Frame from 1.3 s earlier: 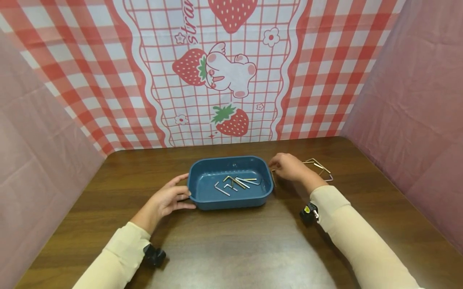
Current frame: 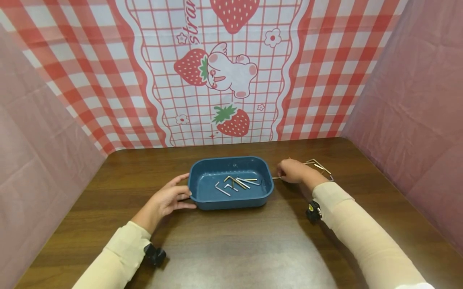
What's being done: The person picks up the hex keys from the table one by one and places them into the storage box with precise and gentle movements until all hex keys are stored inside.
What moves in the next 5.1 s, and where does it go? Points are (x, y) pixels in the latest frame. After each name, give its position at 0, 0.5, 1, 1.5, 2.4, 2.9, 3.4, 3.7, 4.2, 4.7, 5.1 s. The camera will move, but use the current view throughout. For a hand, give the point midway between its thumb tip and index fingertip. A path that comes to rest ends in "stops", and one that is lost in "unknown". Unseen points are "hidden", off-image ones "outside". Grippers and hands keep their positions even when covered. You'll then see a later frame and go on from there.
long gold hex key: (279, 177) (281, 177) (281, 177) (285, 170) (278, 160) (262, 161) (243, 168) (233, 175) (226, 184) (220, 183) (220, 184)
right hand: (286, 176) (285, 176) (289, 176) (293, 171) (287, 160) (271, 160) (254, 166) (244, 170) (233, 178) (233, 172) (234, 169)

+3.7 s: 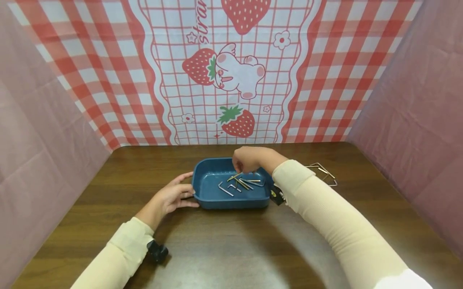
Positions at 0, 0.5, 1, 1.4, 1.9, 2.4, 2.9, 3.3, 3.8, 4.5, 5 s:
long gold hex key: (237, 175) (229, 184) (223, 183) stops
right hand: (248, 171) (237, 178) (237, 172) (238, 170) (245, 168) (256, 167) (271, 163) (288, 163) (303, 167) (309, 173) (311, 175)

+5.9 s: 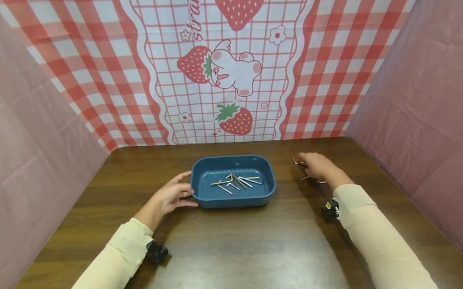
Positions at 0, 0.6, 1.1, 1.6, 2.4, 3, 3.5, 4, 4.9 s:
black hex key: (305, 166) (303, 165) (296, 164) (287, 162) (266, 159) (250, 163) (241, 173) (237, 177) (242, 172)
right hand: (306, 165) (303, 165) (297, 162) (287, 160) (265, 160) (251, 163) (242, 172) (235, 173) (240, 167)

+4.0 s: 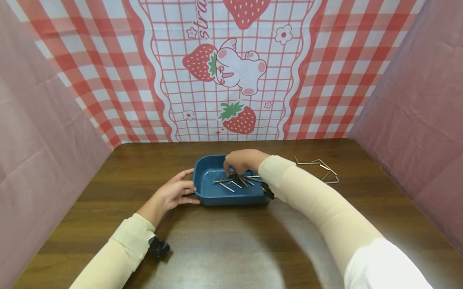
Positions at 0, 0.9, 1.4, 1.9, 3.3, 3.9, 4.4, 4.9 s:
right hand: (238, 172) (242, 166) (241, 162) (256, 159) (301, 166) (310, 175) (310, 181) (305, 180)

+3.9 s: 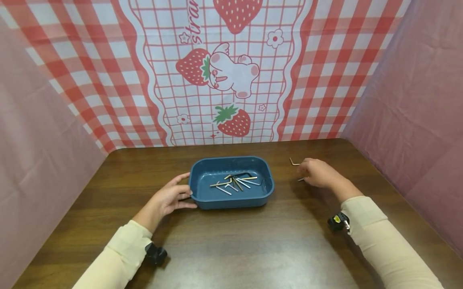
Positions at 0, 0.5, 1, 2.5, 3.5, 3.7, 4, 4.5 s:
right hand: (305, 176) (306, 182) (301, 181) (291, 174) (269, 168) (264, 169) (256, 171) (239, 175)

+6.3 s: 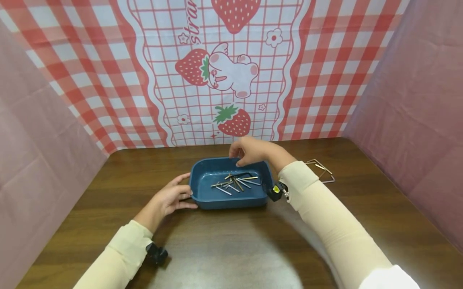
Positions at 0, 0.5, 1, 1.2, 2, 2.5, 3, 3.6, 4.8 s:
gold hex key: (324, 169) (324, 169) hidden hidden hidden (322, 168) (313, 170) (308, 172) (297, 167)
right hand: (239, 162) (259, 161) (286, 157) (296, 158) (318, 164) (326, 170) (320, 171) (315, 172) (302, 167)

